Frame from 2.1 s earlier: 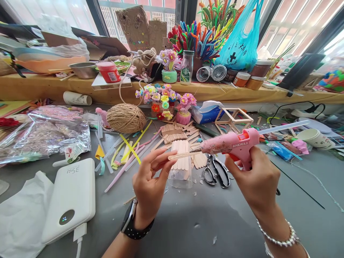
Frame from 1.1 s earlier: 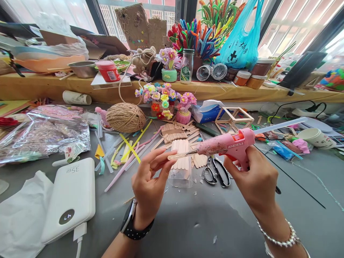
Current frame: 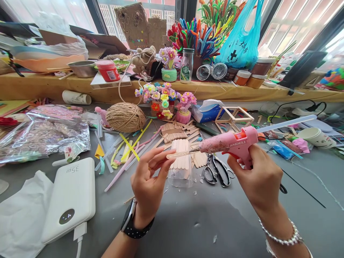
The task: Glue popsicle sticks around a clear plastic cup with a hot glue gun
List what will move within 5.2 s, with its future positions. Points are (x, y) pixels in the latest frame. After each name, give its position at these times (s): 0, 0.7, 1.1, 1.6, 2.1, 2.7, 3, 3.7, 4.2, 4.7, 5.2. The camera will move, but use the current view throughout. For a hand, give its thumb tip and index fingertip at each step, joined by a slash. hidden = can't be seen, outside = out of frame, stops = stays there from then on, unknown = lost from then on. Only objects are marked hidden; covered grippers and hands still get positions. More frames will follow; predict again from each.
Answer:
pink hot glue gun: (236, 142) (238, 141) (239, 141) (240, 141) (241, 140) (241, 140) (241, 139) (247, 137) (242, 141) stops
right hand: (234, 154)/(241, 159) (238, 154)/(243, 160) (239, 152)/(243, 159) (241, 153)/(245, 160) (242, 152)/(246, 159) (244, 153)/(245, 157) (244, 153)/(245, 155) (240, 148)/(248, 154) (234, 152)/(245, 160) (233, 153)/(241, 159) (234, 153)/(241, 159)

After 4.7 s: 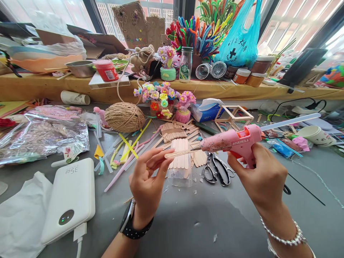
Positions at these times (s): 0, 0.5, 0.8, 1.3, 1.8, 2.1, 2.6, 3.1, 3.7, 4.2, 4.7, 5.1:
pink hot glue gun: (240, 140) (240, 140) (239, 140) (240, 141) (239, 140) (240, 140) (241, 140) (243, 139) (251, 136) (244, 135) (242, 143) (241, 145)
wooden popsicle stick: (184, 152) (184, 152) (184, 152) (184, 152) (184, 152) (184, 152) (184, 151) (183, 153) (175, 146) (162, 142) (175, 149) (178, 150)
left hand: (170, 160)/(161, 151) (170, 160)/(161, 150) (170, 160)/(161, 151) (170, 160)/(161, 151) (169, 161)/(160, 151) (170, 160)/(161, 151) (169, 160)/(160, 151) (168, 158)/(159, 150) (157, 150)/(149, 145) (150, 142)/(147, 141) (162, 147)/(157, 142) (162, 149)/(159, 142)
right hand: (232, 151)/(241, 158) (233, 152)/(241, 158) (233, 151)/(241, 157) (233, 151)/(243, 158) (233, 152)/(243, 158) (234, 151)/(243, 157) (234, 150)/(243, 157) (234, 149)/(246, 156) (240, 147)/(252, 153) (238, 144)/(247, 146) (241, 149)/(244, 151) (239, 142)/(245, 143)

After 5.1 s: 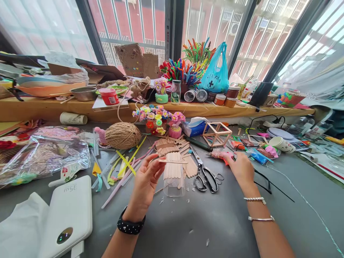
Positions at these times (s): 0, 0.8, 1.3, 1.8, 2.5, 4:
wooden popsicle stick: (173, 161) (185, 169) (191, 172) (189, 172) (196, 171) (198, 171)
left hand: (160, 161)/(156, 156) (169, 169)/(165, 162) (173, 171)/(168, 166) (172, 171)/(167, 166) (180, 176)/(173, 169) (182, 177)/(174, 169)
right hand: (223, 152)/(229, 153) (187, 179)/(187, 168) (189, 177)/(190, 171) (189, 179)/(189, 171) (196, 175)/(196, 171) (195, 176)/(194, 174)

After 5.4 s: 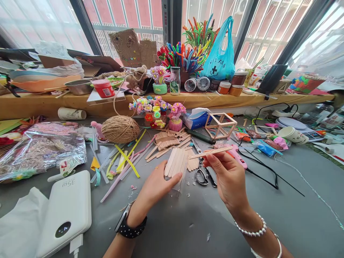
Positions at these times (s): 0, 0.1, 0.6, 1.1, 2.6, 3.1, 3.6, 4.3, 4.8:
wooden popsicle stick: (212, 151) (212, 151) (216, 151) (218, 152) (199, 168) (199, 168) (198, 169) (199, 170) (199, 172)
clear plastic cup with popsicle sticks: (176, 168) (176, 168) (175, 162) (174, 164) (180, 161) (185, 162) stops
left hand: (180, 171)/(174, 162) (181, 172)/(174, 162) (179, 165)/(175, 156) (185, 174)/(179, 159) (188, 177)/(172, 149) (192, 179)/(175, 150) (191, 178)/(176, 151) (191, 179)/(177, 154) (192, 181)/(183, 156)
right hand: (208, 156)/(206, 155) (208, 156)/(207, 155) (213, 155)/(211, 155) (214, 157)/(211, 153) (201, 170)/(200, 172) (202, 171)/(201, 171) (201, 173)/(199, 172) (201, 173)/(200, 174) (202, 175)/(201, 176)

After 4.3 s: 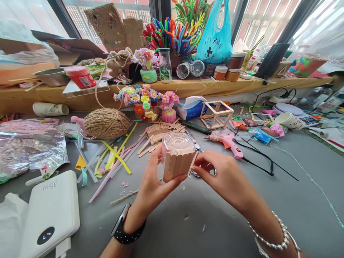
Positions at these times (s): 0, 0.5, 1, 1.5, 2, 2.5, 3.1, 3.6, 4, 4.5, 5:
wooden popsicle stick: (192, 164) (192, 167) (192, 167) (192, 167) (191, 168) (192, 169) (191, 167) (192, 171) stops
clear plastic cup with popsicle sticks: (178, 158) (178, 159) (179, 159) (179, 159) (179, 159) (179, 159) (180, 168) (180, 172) stops
left hand: (184, 174)/(169, 148) (185, 176)/(175, 150) (185, 176)/(176, 152) (185, 176)/(173, 152) (185, 176)/(175, 154) (186, 176)/(176, 155) (182, 174)/(184, 157) (180, 178)/(186, 160) (180, 176)/(186, 159) (183, 180)/(188, 163) (184, 181)/(188, 162)
right hand: (195, 167)/(193, 168) (195, 169)/(194, 171) (196, 169)/(194, 171) (195, 170)/(194, 172) (195, 171)/(194, 172) (195, 169)/(193, 171) (191, 170)/(197, 175) (192, 219)/(197, 139) (188, 205)/(195, 139) (190, 210)/(194, 146) (189, 210)/(193, 145)

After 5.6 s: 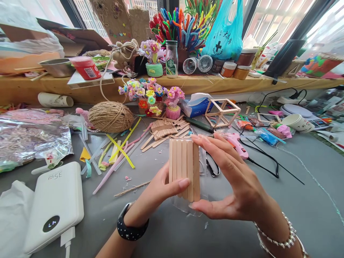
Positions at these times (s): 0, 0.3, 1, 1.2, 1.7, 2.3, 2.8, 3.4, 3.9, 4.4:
wooden popsicle stick: (196, 170) (194, 170) (191, 171) (190, 171) (188, 171) (186, 170) (189, 173) (191, 176) (172, 161) (169, 157)
clear plastic cup with popsicle sticks: (186, 171) (183, 171) (181, 172) (180, 172) (179, 172) (178, 171) (178, 172) (180, 172) (171, 166) (168, 160)
left hand: (191, 177)/(191, 156) (191, 176)/(189, 155) (188, 173)/(190, 157) (189, 175)/(188, 156) (191, 172)/(187, 153) (188, 170)/(185, 155) (189, 175)/(183, 154) (192, 182)/(186, 160) (171, 158)/(178, 147) (165, 153)/(171, 145)
right hand: (194, 203)/(201, 142) (192, 201)/(195, 144) (190, 207)/(196, 143) (189, 209)/(194, 144) (187, 207)/(190, 145) (194, 238)/(196, 138) (205, 252)/(209, 137) (219, 247)/(213, 132) (221, 172)/(207, 146) (242, 163)/(241, 185)

